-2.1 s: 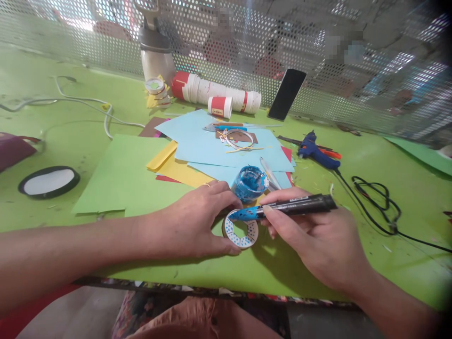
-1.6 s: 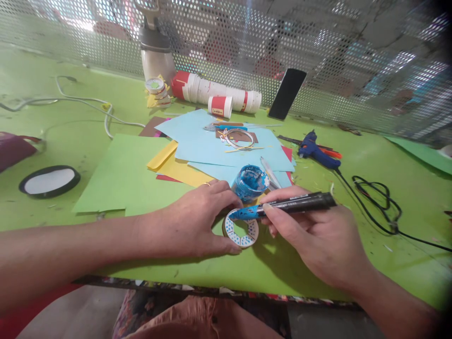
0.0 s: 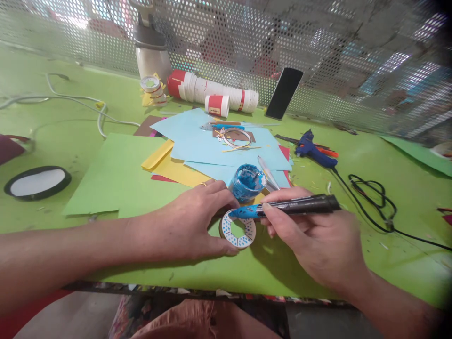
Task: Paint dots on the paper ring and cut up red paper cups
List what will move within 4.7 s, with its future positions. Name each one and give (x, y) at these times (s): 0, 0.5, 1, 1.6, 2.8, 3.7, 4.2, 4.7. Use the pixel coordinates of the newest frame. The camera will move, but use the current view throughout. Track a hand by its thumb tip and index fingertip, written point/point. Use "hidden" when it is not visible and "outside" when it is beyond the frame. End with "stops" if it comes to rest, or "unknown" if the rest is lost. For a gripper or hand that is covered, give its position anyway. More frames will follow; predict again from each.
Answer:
black marker with blue paint-covered tip: (286, 207) (284, 206) (283, 207) (304, 209) (289, 211) (290, 220) (319, 222) (309, 218)
right hand: (264, 207)/(262, 207) (263, 205)/(261, 205) (257, 206)/(262, 211) (273, 205)/(279, 212) (262, 206)/(267, 211) (261, 212)/(268, 223) (277, 214)/(283, 217) (276, 210)/(271, 206)

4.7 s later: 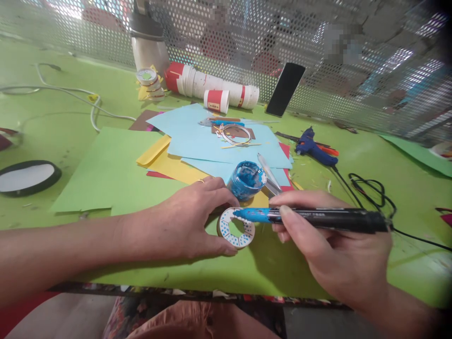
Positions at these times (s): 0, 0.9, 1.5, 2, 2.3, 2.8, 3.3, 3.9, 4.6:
black marker with blue paint-covered tip: (311, 218) (316, 163) (282, 159) (301, 152) (338, 155) (304, 196) (300, 207) (290, 209) (288, 208)
right hand: (276, 209)/(271, 204) (298, 164)/(298, 161) (263, 167)/(260, 165) (281, 161)/(279, 158) (323, 159)/(322, 154) (296, 185)/(292, 188) (275, 200)/(279, 206) (269, 203)/(270, 208) (266, 203)/(269, 207)

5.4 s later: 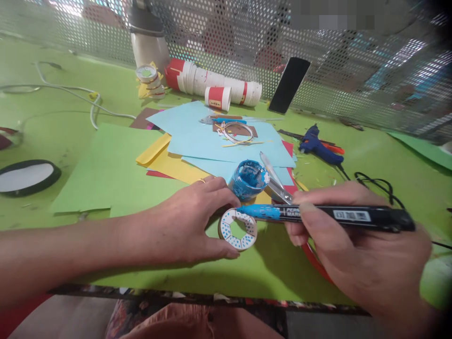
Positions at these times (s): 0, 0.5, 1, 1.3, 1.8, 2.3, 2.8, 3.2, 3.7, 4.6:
black marker with blue paint-covered tip: (323, 215) (302, 216) (300, 216) (298, 218) (299, 233) (305, 226) (311, 220) (304, 219) (301, 221) (298, 218)
right hand: (288, 206)/(296, 211) (274, 209)/(280, 216) (272, 209)/(278, 216) (273, 210)/(279, 218) (270, 226)/(279, 228) unknown

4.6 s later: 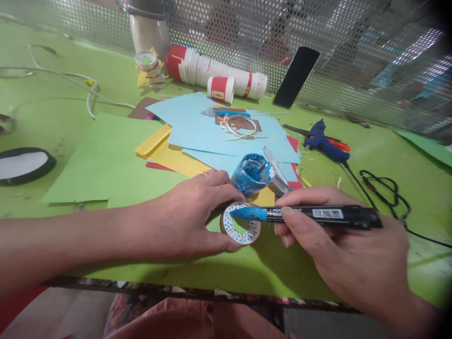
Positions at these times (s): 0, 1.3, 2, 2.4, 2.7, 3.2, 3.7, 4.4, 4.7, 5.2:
black marker with blue paint-covered tip: (306, 215) (310, 212) (308, 212) (307, 213) (306, 213) (325, 212) (312, 213) (349, 204) (374, 199) (369, 146)
right hand: (274, 210)/(277, 213) (280, 205)/(284, 210) (278, 205)/(280, 208) (275, 208)/(282, 215) (276, 208)/(283, 213) (291, 201)/(298, 209) (280, 206)/(284, 212) unknown

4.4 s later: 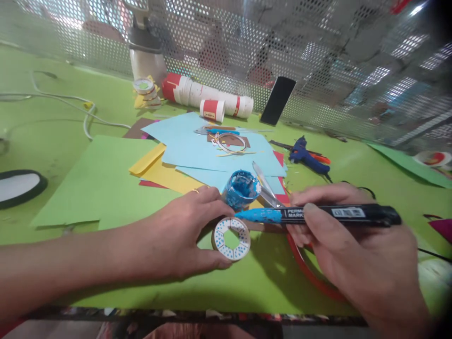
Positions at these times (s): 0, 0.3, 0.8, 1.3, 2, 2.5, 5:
black marker with blue paint-covered tip: (317, 219) (332, 215) (328, 169) (270, 176) (307, 199) (301, 212) (311, 220)

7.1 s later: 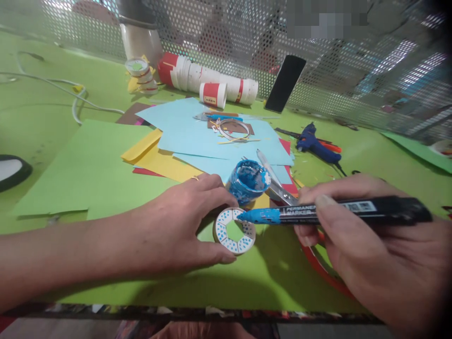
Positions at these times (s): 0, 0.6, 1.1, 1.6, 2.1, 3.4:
black marker with blue paint-covered tip: hidden (314, 214) (313, 214) (329, 213) (320, 215) (317, 221)

